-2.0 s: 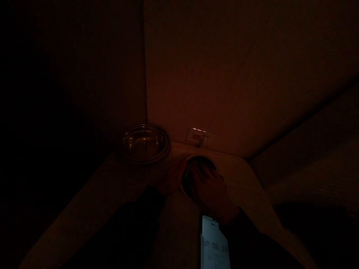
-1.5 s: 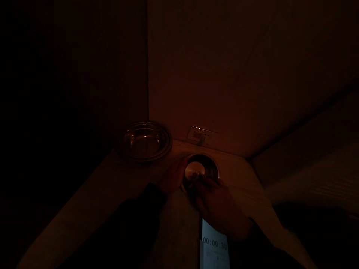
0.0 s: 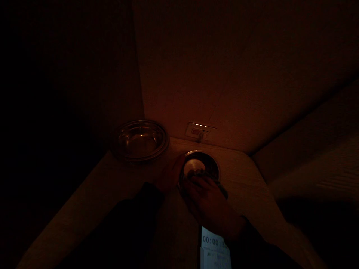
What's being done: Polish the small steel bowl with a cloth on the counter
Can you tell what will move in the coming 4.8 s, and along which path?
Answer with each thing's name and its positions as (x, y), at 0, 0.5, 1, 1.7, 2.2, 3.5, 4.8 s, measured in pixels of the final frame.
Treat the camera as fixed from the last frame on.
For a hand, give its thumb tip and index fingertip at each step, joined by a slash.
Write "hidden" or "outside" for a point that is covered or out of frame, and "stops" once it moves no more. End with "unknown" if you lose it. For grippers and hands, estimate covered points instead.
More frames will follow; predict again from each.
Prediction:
dark polishing cloth: (204, 182) (209, 180) (204, 181) (206, 178) (206, 174) (207, 176) (202, 175)
right hand: (187, 197)/(180, 184) (193, 199)/(183, 187) (188, 189)/(184, 179) (190, 192)/(183, 181) (192, 193)/(185, 183) (191, 195)/(183, 183) (185, 190)/(179, 178)

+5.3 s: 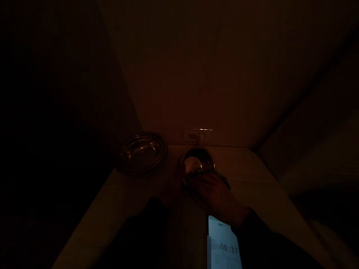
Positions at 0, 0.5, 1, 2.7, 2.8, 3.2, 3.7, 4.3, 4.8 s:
small steel bowl: (198, 167) (197, 170) (197, 173) (196, 171) (196, 172) stops
dark polishing cloth: (206, 178) (208, 176) (198, 182) (197, 175) (197, 176) (199, 178) (192, 179) (200, 178) (204, 177)
right hand: (193, 193)/(185, 181) (198, 198)/(187, 186) (190, 198)/(180, 186) (189, 198)/(180, 188) (188, 199)/(179, 188) (193, 197)/(183, 192) (183, 195)/(176, 183) (190, 198)/(179, 187) (194, 196)/(184, 191)

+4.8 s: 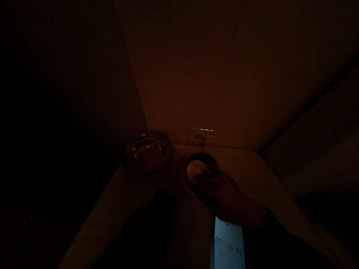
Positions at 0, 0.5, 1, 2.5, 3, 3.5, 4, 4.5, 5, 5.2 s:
dark polishing cloth: (212, 179) (206, 176) (205, 176) (208, 177) (209, 177) (209, 177) (210, 178) (204, 185) (202, 184) (217, 187)
right hand: (202, 197)/(192, 192) (198, 195)/(190, 190) (194, 195)/(187, 188) (193, 195)/(187, 183) (193, 195)/(189, 186) (194, 197)/(188, 184) (203, 201)/(193, 188) (199, 208)/(185, 193) (196, 206)/(184, 191) (206, 206)/(192, 195)

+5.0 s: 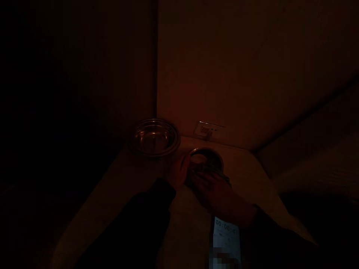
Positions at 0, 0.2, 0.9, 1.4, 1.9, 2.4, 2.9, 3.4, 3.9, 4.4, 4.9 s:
dark polishing cloth: (208, 173) (221, 176) (216, 174) (212, 174) (212, 173) (202, 175) (204, 175) (201, 175) (202, 176) (211, 178) (200, 175)
right hand: (200, 192)/(190, 178) (209, 192)/(197, 182) (204, 192)/(193, 181) (199, 190)/(190, 180) (202, 189)/(191, 180) (188, 187)/(182, 176) (192, 191)/(185, 178) (194, 192)/(187, 180) (191, 190)/(183, 175) (200, 192)/(192, 182) (191, 189)/(184, 177)

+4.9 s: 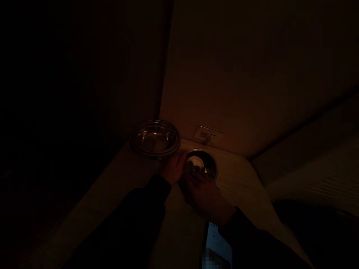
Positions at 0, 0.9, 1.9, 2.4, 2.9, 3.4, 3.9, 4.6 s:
small steel bowl: (200, 168) (199, 169) (199, 179) (199, 179) (198, 176) (197, 175) (197, 178) (196, 182)
dark polishing cloth: (197, 177) (201, 180) (206, 187) (206, 187) (203, 185) (195, 181) (192, 178) (206, 189)
right hand: (188, 189)/(182, 178) (188, 192)/(182, 182) (193, 203)/(184, 192) (193, 205)/(184, 191) (189, 202)/(181, 186) (181, 192)/(177, 178) (179, 187)/(176, 174) (192, 208)/(185, 198)

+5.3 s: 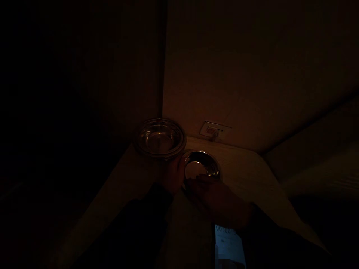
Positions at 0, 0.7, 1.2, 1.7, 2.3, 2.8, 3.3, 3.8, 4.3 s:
small steel bowl: (201, 173) (211, 171) (212, 169) (212, 174) (210, 172) (211, 170) (211, 177) stops
dark polishing cloth: (197, 185) (210, 181) (215, 179) (220, 178) (212, 180) (205, 182) (218, 185) (205, 188) (207, 189)
left hand: (184, 157)/(190, 155) (194, 154)/(199, 152) (196, 154)/(200, 154) (196, 155)/(201, 153) (194, 155)/(199, 152) (194, 154)/(200, 152) (197, 156)/(203, 153) (193, 155)/(198, 151) (189, 153)/(195, 153)
right hand: (190, 196)/(185, 188) (204, 186)/(198, 185) unknown

